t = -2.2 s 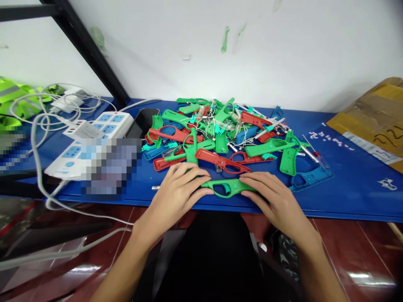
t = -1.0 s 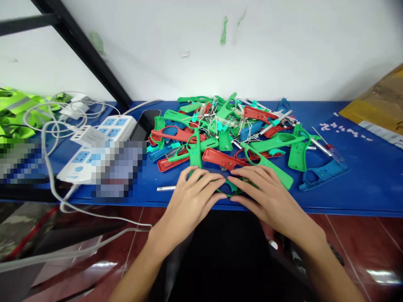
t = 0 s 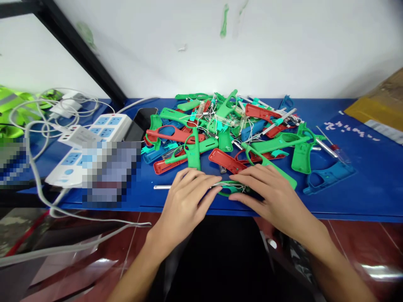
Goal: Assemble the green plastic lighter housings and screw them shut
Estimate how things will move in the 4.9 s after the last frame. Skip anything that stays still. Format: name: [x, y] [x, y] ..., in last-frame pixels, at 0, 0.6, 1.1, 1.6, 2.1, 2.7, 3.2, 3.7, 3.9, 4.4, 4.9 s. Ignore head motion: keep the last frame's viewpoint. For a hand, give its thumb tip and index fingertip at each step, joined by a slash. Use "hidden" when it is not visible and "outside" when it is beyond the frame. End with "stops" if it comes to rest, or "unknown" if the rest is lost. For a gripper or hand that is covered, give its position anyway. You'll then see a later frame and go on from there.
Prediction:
green lighter body with metal nozzle: [228, 187] [227, 184] [227, 185] [227, 184] [228, 190] [229, 199] [223, 195] [222, 195] [224, 196] [228, 196] [229, 194]
green lighter housing cover: [269, 165] [269, 165] [269, 165] [269, 165] [269, 165] [276, 164] [243, 190] [235, 186] [236, 185] [240, 191] [241, 192]
left hand: [219, 188]/[225, 180] [214, 183]/[220, 180] [215, 183]/[220, 180] [218, 185]/[220, 180] [218, 185]/[219, 186] [209, 193]/[214, 186] [204, 191]/[210, 189] [202, 191]/[209, 187] [205, 193]/[213, 188] [205, 191]/[209, 185] [209, 191]/[215, 184]
right hand: [230, 196]/[230, 181] [225, 193]/[223, 178] [225, 189]/[221, 180] [225, 186]/[222, 176] [226, 196]/[225, 184] [277, 169]/[271, 161] [254, 204]/[244, 191] [247, 195]/[238, 183] [247, 193]/[237, 181] [253, 198]/[239, 184] [257, 199]/[246, 187]

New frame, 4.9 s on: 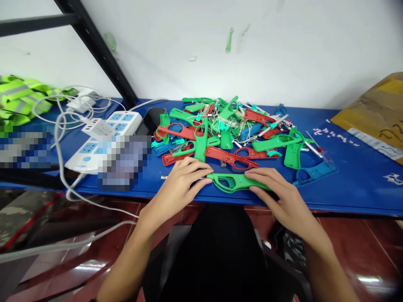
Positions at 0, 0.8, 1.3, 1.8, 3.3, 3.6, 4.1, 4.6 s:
green lighter body with metal nozzle: [229, 184] [230, 184] [230, 183] [223, 185] [240, 185] [224, 182] [260, 217] [254, 205]
green lighter housing cover: [239, 181] [240, 182] [240, 182] [236, 191] [251, 219] [232, 213] [250, 225] [246, 212]
left hand: [211, 180]/[217, 175] [211, 182]/[215, 177] [209, 179]/[214, 176] [198, 171]/[209, 165] [241, 192]/[262, 179] [216, 178]/[237, 185] [258, 222]/[255, 231] [253, 211]/[247, 208]
right hand: [253, 188]/[244, 178] [251, 189]/[242, 179] [249, 190]/[240, 178] [247, 193]/[234, 198] [252, 220]/[238, 239] [236, 221]/[233, 246] [286, 196]/[257, 186] [272, 188]/[282, 200]

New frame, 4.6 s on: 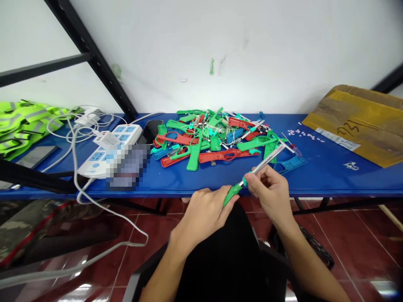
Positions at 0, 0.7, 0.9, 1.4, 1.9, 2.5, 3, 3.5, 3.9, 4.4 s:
green lighter body with metal nozzle: [235, 190] [226, 196] [225, 200] [220, 193] [207, 198] [189, 192] [182, 160] [169, 154] stops
green lighter housing cover: [229, 196] [221, 201] [218, 204] [213, 205] [207, 217] [192, 213] [190, 180] [179, 167] stops
left hand: [235, 195]/[232, 196] [228, 197]/[227, 206] [233, 202]/[229, 214] [228, 186]/[230, 198] [203, 183]/[215, 193] [184, 190]/[194, 173] [195, 160]/[180, 141] [182, 146]/[159, 134] [181, 148]/[157, 136] [184, 149]/[161, 135]
right hand: [244, 173]/[255, 184] [231, 188]/[225, 192] [234, 196]/[229, 203] [268, 172]/[253, 162] [355, 162]/[355, 167] [351, 161]/[354, 171] [306, 150]/[303, 155] [195, 178]/[197, 183] [194, 182]/[197, 187] [197, 185]/[200, 189]

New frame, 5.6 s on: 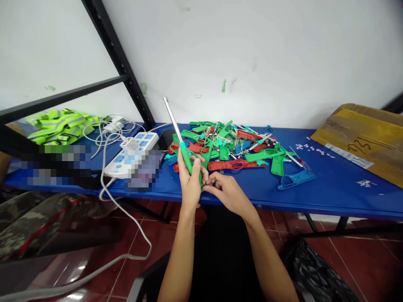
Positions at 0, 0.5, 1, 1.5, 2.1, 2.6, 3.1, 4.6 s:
green lighter body with metal nozzle: [188, 162] [198, 154] [194, 155] [195, 150] [195, 153] [196, 152] [201, 151] [207, 152]
green lighter housing cover: [193, 171] [203, 170] [198, 171] [195, 164] [194, 165] [196, 165] [200, 166] [204, 167]
small red-handled screwdriver: [301, 160] [301, 160] [304, 164] [265, 172] [225, 176] [225, 176] [227, 184] [229, 193]
left hand: [199, 157]/[183, 143] [207, 159]/[210, 162] [197, 154]/[203, 167] [194, 151]/[200, 166] [196, 150]/[197, 166] [199, 150]/[199, 167] [204, 153]/[203, 168] [206, 155]/[204, 171]
right hand: [202, 187]/[205, 187] [206, 182]/[206, 188] [305, 163]/[308, 166] [281, 166]/[274, 165] [234, 171]/[231, 171] [231, 175]/[228, 167] [232, 180]/[230, 188] [234, 190]/[234, 201]

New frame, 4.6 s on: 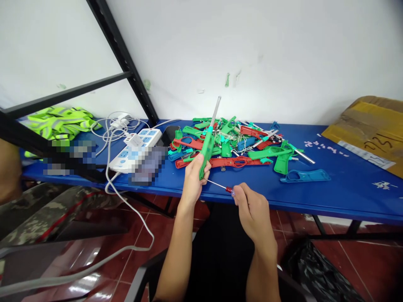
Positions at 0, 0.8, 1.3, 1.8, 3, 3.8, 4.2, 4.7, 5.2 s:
green lighter body with metal nozzle: [207, 148] [207, 147] [208, 146] [209, 146] [204, 144] [228, 148] [287, 168] [281, 164] [279, 163]
green lighter housing cover: [204, 164] [204, 164] [205, 163] [205, 163] [201, 161] [221, 160] [275, 175] [271, 177] [270, 177]
small red-handled screwdriver: [229, 190] [230, 187] [229, 192] [231, 188] [229, 186] [242, 176] [247, 172] stops
left hand: [206, 151]/[205, 167] [207, 152]/[206, 166] [207, 153]/[207, 167] [209, 152]/[207, 167] [204, 151]/[205, 164] [222, 165]/[218, 161] [223, 164]/[230, 164] [227, 167]/[233, 168] [226, 167]/[233, 171]
right hand: [235, 187]/[234, 199] [234, 188]/[233, 195] [229, 189]/[230, 199] [228, 188]/[230, 191] [227, 181]/[226, 188] [224, 156]/[220, 148] [291, 163]/[290, 157] [293, 161]/[267, 169] [283, 159]/[262, 167]

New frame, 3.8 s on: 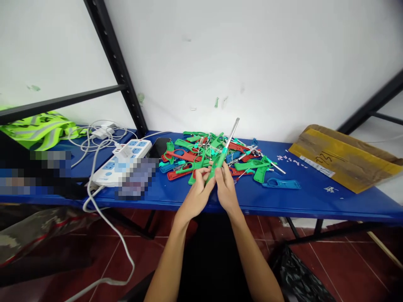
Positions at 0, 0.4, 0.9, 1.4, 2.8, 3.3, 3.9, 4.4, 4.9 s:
green lighter body with metal nozzle: [219, 162] [267, 178] [262, 175] [260, 175] [257, 172] [257, 170] [265, 166] [256, 172] [255, 172]
green lighter housing cover: [213, 172] [258, 185] [255, 186] [254, 186] [255, 185] [255, 183] [255, 177] [251, 182] [250, 182]
left hand: [215, 177]/[210, 173] [215, 176]/[221, 176] [219, 179]/[223, 180] [218, 178]/[223, 182] [218, 179]/[222, 182] [218, 180]/[222, 183] [215, 184]/[222, 184] stops
right hand: [217, 168]/[212, 162] [269, 174]/[268, 169] [270, 173]/[251, 180] [264, 171]/[248, 178] [263, 166]/[251, 177] [261, 167]/[248, 177] [261, 168]/[257, 167] [247, 170]/[245, 180] [246, 170]/[246, 179]

